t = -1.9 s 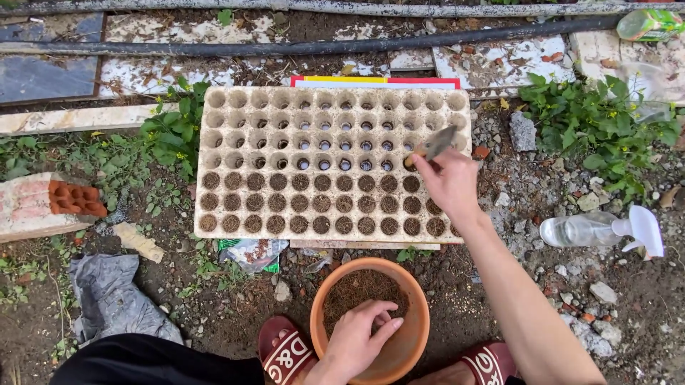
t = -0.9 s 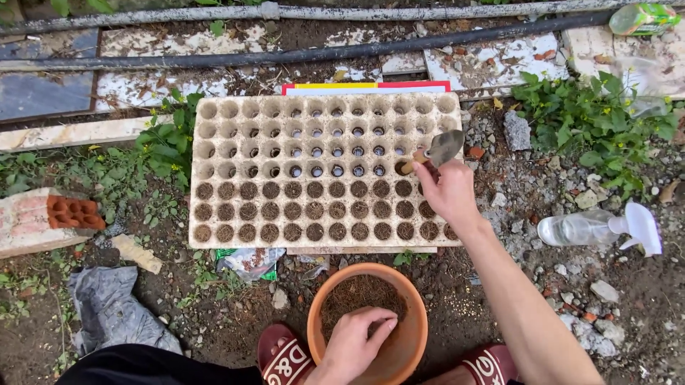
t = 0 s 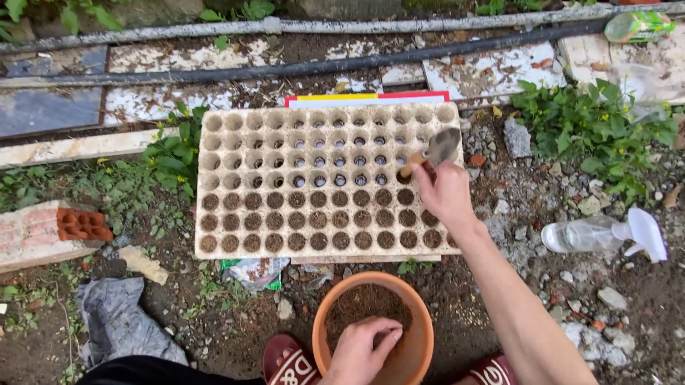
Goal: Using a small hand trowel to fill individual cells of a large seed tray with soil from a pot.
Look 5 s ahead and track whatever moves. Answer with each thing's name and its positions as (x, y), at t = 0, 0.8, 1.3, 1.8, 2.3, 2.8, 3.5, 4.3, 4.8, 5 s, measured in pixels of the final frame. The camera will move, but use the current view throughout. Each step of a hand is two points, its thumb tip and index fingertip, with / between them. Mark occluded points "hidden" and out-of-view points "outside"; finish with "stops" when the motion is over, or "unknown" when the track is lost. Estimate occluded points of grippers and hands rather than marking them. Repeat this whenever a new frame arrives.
small hand trowel with wooden handle: (430, 154) (436, 164) (434, 158) (432, 168) (440, 165) (429, 165) (432, 168) stops
left hand: (395, 337)/(397, 334) (392, 334)/(397, 329) (400, 331)/(386, 357) (397, 333)/(398, 330) (395, 334)/(397, 332) (395, 338)/(396, 338) (385, 323)/(392, 360) (398, 340)/(398, 359) (393, 340)/(394, 350) (391, 351)/(401, 333)
right hand: (418, 168)/(416, 174) (420, 175)/(418, 177) (419, 167)/(414, 165) (418, 180)/(421, 185) (424, 172)/(423, 171) (415, 176)/(428, 185) (414, 175)/(427, 186) (413, 181)/(419, 198) (420, 178)/(428, 192) (417, 181)/(424, 197)

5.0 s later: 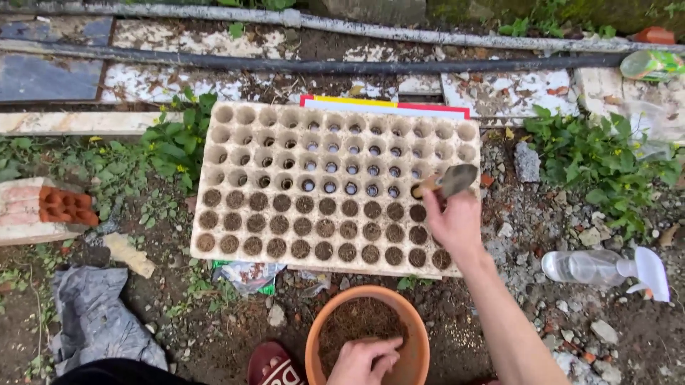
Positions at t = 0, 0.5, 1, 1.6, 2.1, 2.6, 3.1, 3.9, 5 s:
small hand trowel with wooden handle: (444, 182) (450, 178) (451, 184) (453, 179) (447, 181) (449, 185) (467, 200) (531, 317) (583, 295)
left hand: (391, 362)/(401, 344) (387, 369)/(398, 347) (392, 371)/(394, 378) (412, 363)/(404, 370) (411, 363)/(405, 368) (410, 358)/(407, 365) (385, 328)/(397, 315) (314, 320)/(325, 324) (209, 287)/(212, 290)
right hand: (429, 190)/(435, 207) (433, 188)/(440, 200) (433, 192)/(437, 193) (441, 191)/(444, 201) (429, 191)/(425, 191) (435, 194)/(439, 209) (444, 204)/(443, 193) (504, 314)/(506, 327) (566, 289)/(560, 299)

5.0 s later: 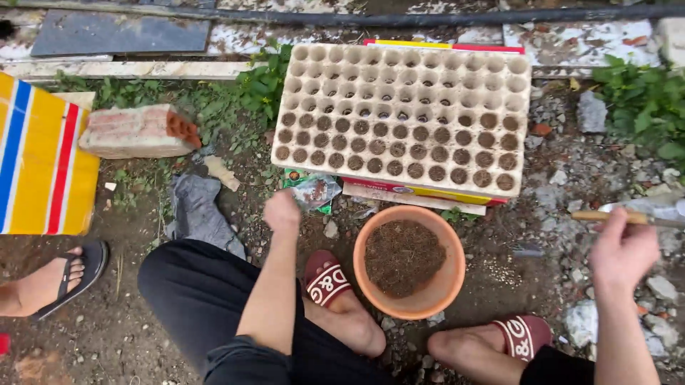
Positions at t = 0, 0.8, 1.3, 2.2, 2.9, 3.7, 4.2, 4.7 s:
small hand trowel with wooden handle: (637, 218) (591, 219) (593, 218) (604, 218) (624, 218) (569, 236) (466, 255) (438, 257)
left hand: (287, 191)/(289, 196) (309, 201)/(307, 191) (305, 201)/(305, 200) (467, 103)/(468, 99) (458, 105)/(456, 104) (309, 183)/(305, 189) (370, 200)/(370, 214) (440, 259)/(438, 273)
right hand: (618, 211)/(612, 224) (578, 215)/(576, 227) (574, 215)/(572, 235) (586, 210)/(574, 233) (599, 210)/(582, 227) (557, 233)/(547, 255) (459, 266)/(470, 282) (430, 288)/(446, 276)

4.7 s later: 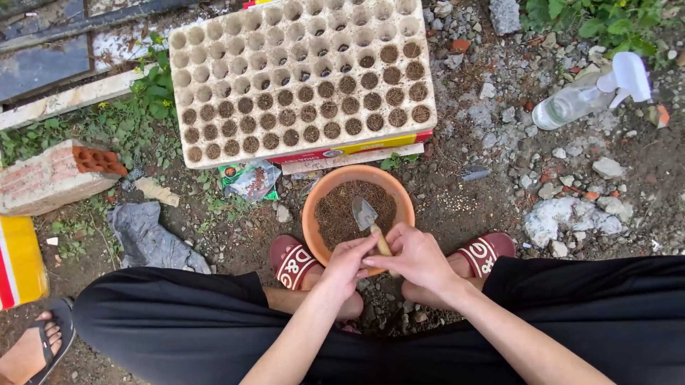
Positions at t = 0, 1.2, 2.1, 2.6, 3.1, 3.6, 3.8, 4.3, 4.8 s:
small hand trowel with wooden handle: (375, 230) (389, 229) (372, 245) (364, 241) (377, 232) (379, 222) (381, 219) (377, 234) (364, 233)
left hand: (378, 231)/(382, 245) (305, 216)/(302, 222) stops
right hand: (371, 266)/(389, 246) (395, 234)/(386, 228) (379, 254)/(371, 246) (370, 253)/(362, 245) (385, 234)/(378, 228) (385, 235)/(381, 228) (387, 234)/(383, 225) (379, 239)/(374, 232) (370, 246)/(363, 239)

